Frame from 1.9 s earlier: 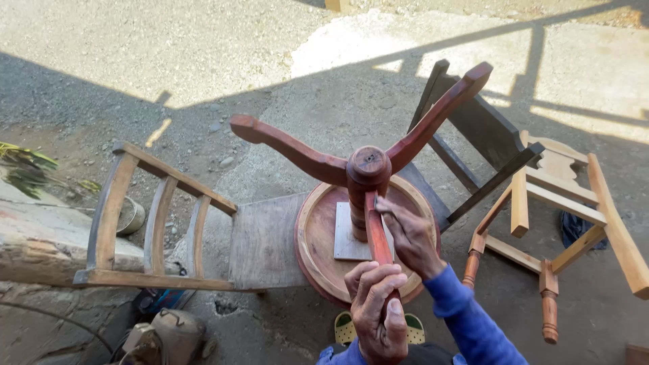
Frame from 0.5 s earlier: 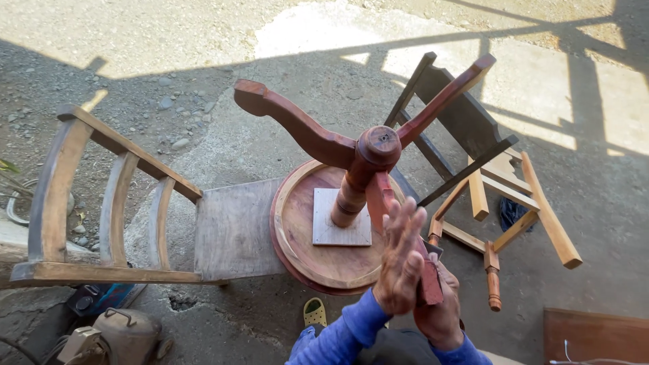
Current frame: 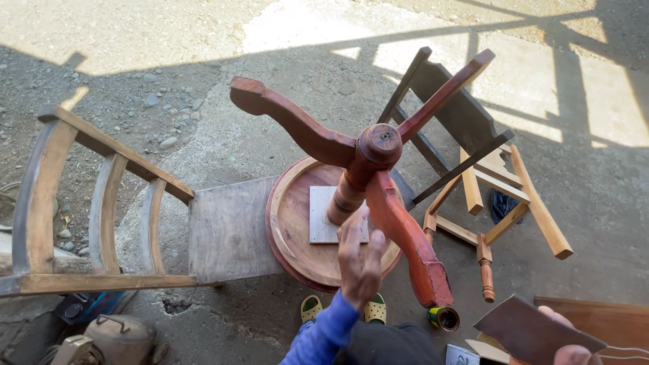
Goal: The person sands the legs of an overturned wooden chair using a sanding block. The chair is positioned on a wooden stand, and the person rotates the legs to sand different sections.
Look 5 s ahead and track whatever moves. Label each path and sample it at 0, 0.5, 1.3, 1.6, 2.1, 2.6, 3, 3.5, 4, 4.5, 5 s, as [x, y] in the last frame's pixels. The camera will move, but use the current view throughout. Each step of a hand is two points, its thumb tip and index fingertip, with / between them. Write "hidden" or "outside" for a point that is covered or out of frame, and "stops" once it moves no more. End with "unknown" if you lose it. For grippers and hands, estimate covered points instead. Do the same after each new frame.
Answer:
red wooden three-legged pedestal table: [363, 174] [360, 174] [362, 178] [375, 176] [380, 170] [370, 172] [367, 179] [367, 171] [370, 169] stops
folded gray-brown sandpaper: [411, 253] [377, 243] [341, 249] [369, 222] [366, 212] [368, 221] [404, 236] [410, 243] [432, 258] [419, 244] [431, 206]
left hand: [380, 235]/[371, 208] [369, 264]/[373, 251] [338, 244]/[344, 240] [362, 220]/[372, 216] [357, 202]/[368, 195] [358, 213]/[370, 205] [396, 228]/[394, 208] [410, 266]/[416, 241] [420, 266]/[432, 244] [400, 239]/[421, 233] [440, 189]/[436, 185]

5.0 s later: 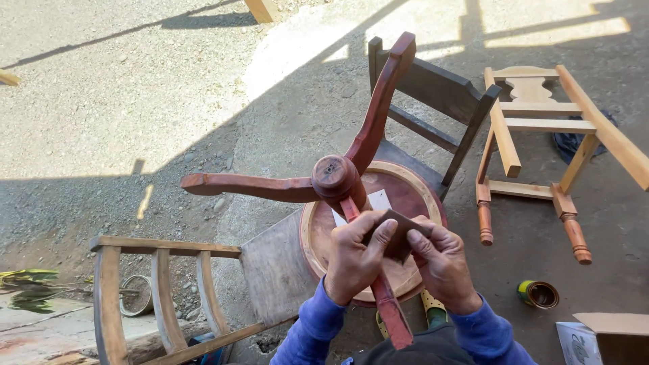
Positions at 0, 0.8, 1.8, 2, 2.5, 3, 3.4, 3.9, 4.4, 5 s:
red wooden three-legged pedestal table: [345, 198] [341, 196] [338, 189] [345, 191] [346, 192] [343, 195] [341, 195] [331, 204] [312, 205] [323, 210]
folded gray-brown sandpaper: [396, 234] [350, 177] [355, 165] [353, 168] [354, 169] [346, 166] [347, 166] [352, 185] [350, 197] [304, 211]
left hand: [387, 221]/[386, 212] [319, 145]/[326, 151] [319, 146]/[322, 144] [322, 146]/[325, 146] [324, 147]/[326, 148] [320, 149]/[323, 149] [319, 147]/[324, 148] [329, 150]/[334, 156] [317, 141]/[336, 160] [316, 167]/[318, 184]
right hand: [417, 235]/[405, 224] [349, 191]/[346, 179] [352, 184]/[346, 168] [352, 183]/[347, 166] [353, 180]/[349, 163] [349, 171]/[339, 159] [349, 175]/[339, 159] [353, 192]/[350, 174] [355, 209]/[347, 200] [298, 221]/[317, 201]

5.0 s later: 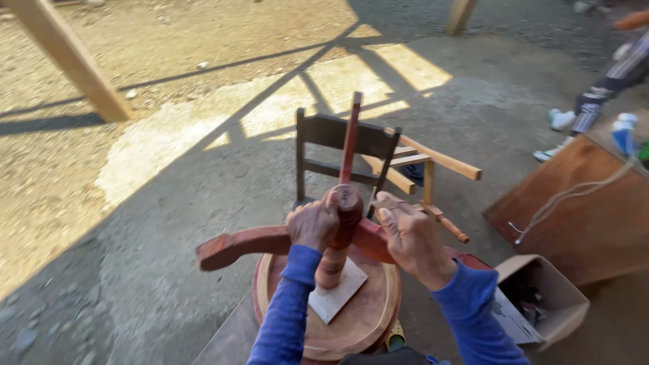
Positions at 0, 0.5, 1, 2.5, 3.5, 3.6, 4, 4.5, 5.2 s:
red wooden three-legged pedestal table: [338, 238] [330, 237] [328, 244] [332, 244] [326, 249] [327, 248] [326, 254] [325, 250] [320, 253]
folded gray-brown sandpaper: [383, 206] [360, 201] [348, 206] [447, 279] [473, 330] [470, 324] [378, 286] outside outside
left hand: [334, 194]/[325, 217] [329, 195]/[317, 220] [331, 196]/[318, 221] [356, 196]/[353, 190] [346, 198]/[346, 198] [346, 198]/[345, 199] [346, 197]/[348, 198] [344, 195]/[344, 197] [330, 204]/[321, 182]
right hand: [389, 211]/[386, 197] [361, 206]/[359, 195] [345, 210]/[346, 198] [468, 277]/[448, 260] [486, 343]/[475, 318] [480, 326]/[474, 305] [390, 294]/[369, 284] outside outside

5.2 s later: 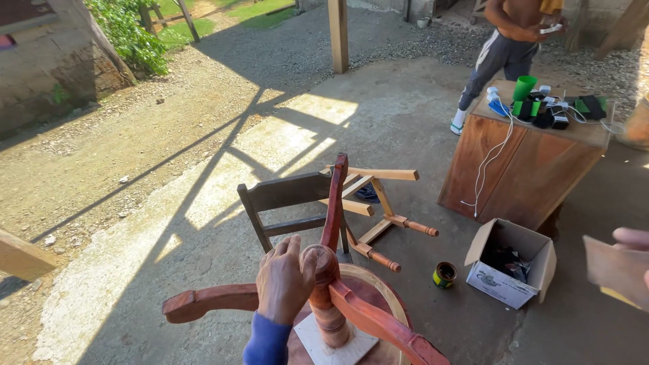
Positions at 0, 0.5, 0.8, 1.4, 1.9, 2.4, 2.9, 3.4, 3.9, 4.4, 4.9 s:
red wooden three-legged pedestal table: [323, 297] [337, 289] [337, 289] [341, 283] [333, 295] [333, 283] [334, 280] [337, 281] [339, 287] [304, 306] [335, 306]
folded gray-brown sandpaper: [619, 272] [606, 131] [597, 34] [414, 307] [369, 295] [365, 293] [362, 300] [375, 312] [438, 328] outside [428, 345]
left hand: [313, 250]/[296, 234] [305, 277]/[247, 211] [281, 212]/[230, 175] [337, 238]/[319, 238] [332, 235]/[324, 254] [335, 236]/[327, 250] [333, 237]/[327, 249] [335, 236]/[327, 248] [342, 237]/[332, 246] outside/[449, 361] [435, 362]/[427, 340]
right hand: [614, 280]/[604, 276] [324, 281]/[334, 261] [325, 279]/[329, 258] [421, 315]/[402, 313] [380, 297]/[361, 302] [371, 292]/[359, 314] [361, 295]/[348, 314] [378, 306]/[365, 330] [451, 322]/[415, 317] outside/[523, 362] [456, 360]/[440, 314]

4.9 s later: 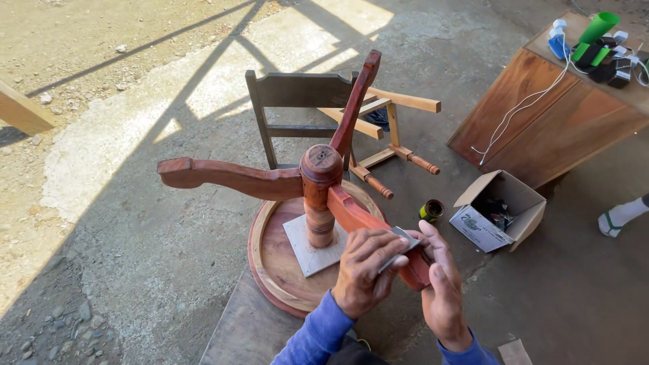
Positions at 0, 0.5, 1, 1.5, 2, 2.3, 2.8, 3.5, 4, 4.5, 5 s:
red wooden three-legged pedestal table: [320, 193] [320, 200] [301, 201] [284, 203] [285, 201] [285, 197] [285, 198] [261, 185] [290, 173] [296, 172] [305, 173]
folded gray-brown sandpaper: [402, 244] [357, 214] [379, 227] [370, 215] [383, 238] [389, 247] [361, 224] [310, 205] [311, 174] [309, 175] [314, 180]
left hand: [404, 259]/[402, 239] [365, 232]/[364, 215] [377, 241]/[374, 223] [376, 234]/[369, 218] [385, 250]/[379, 232] [379, 253]/[379, 235] [370, 240]/[360, 223] [316, 210]/[310, 198] [311, 181]/[307, 170] stops
right hand: [423, 265]/[419, 227] [426, 259]/[410, 228] [429, 258]/[404, 244] [439, 258]/[417, 242] [429, 267]/[424, 246] [430, 262]/[426, 243] [428, 263]/[425, 246] [350, 293]/[364, 263] [323, 149]/[324, 137] [315, 146]/[320, 140] [317, 145]/[322, 140]

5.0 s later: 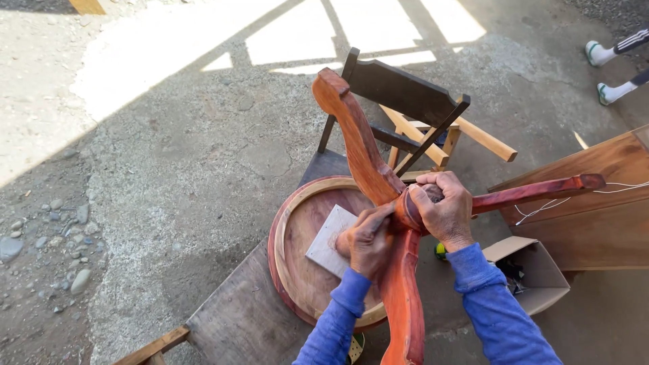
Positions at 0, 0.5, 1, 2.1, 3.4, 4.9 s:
folded gray-brown sandpaper: [388, 216] [397, 210] [385, 214] [365, 226] hidden hidden
left hand: [386, 218]/[391, 206] [395, 222]/[396, 208] [388, 226]/[390, 213] [368, 226]/[372, 221] [370, 189]/[377, 204] [385, 182]/[393, 196]
right hand: [415, 185]/[421, 180] [418, 182]/[423, 178] [417, 182]/[423, 176] [415, 180]/[420, 175] [423, 180]/[422, 176] [428, 181]/[425, 174]

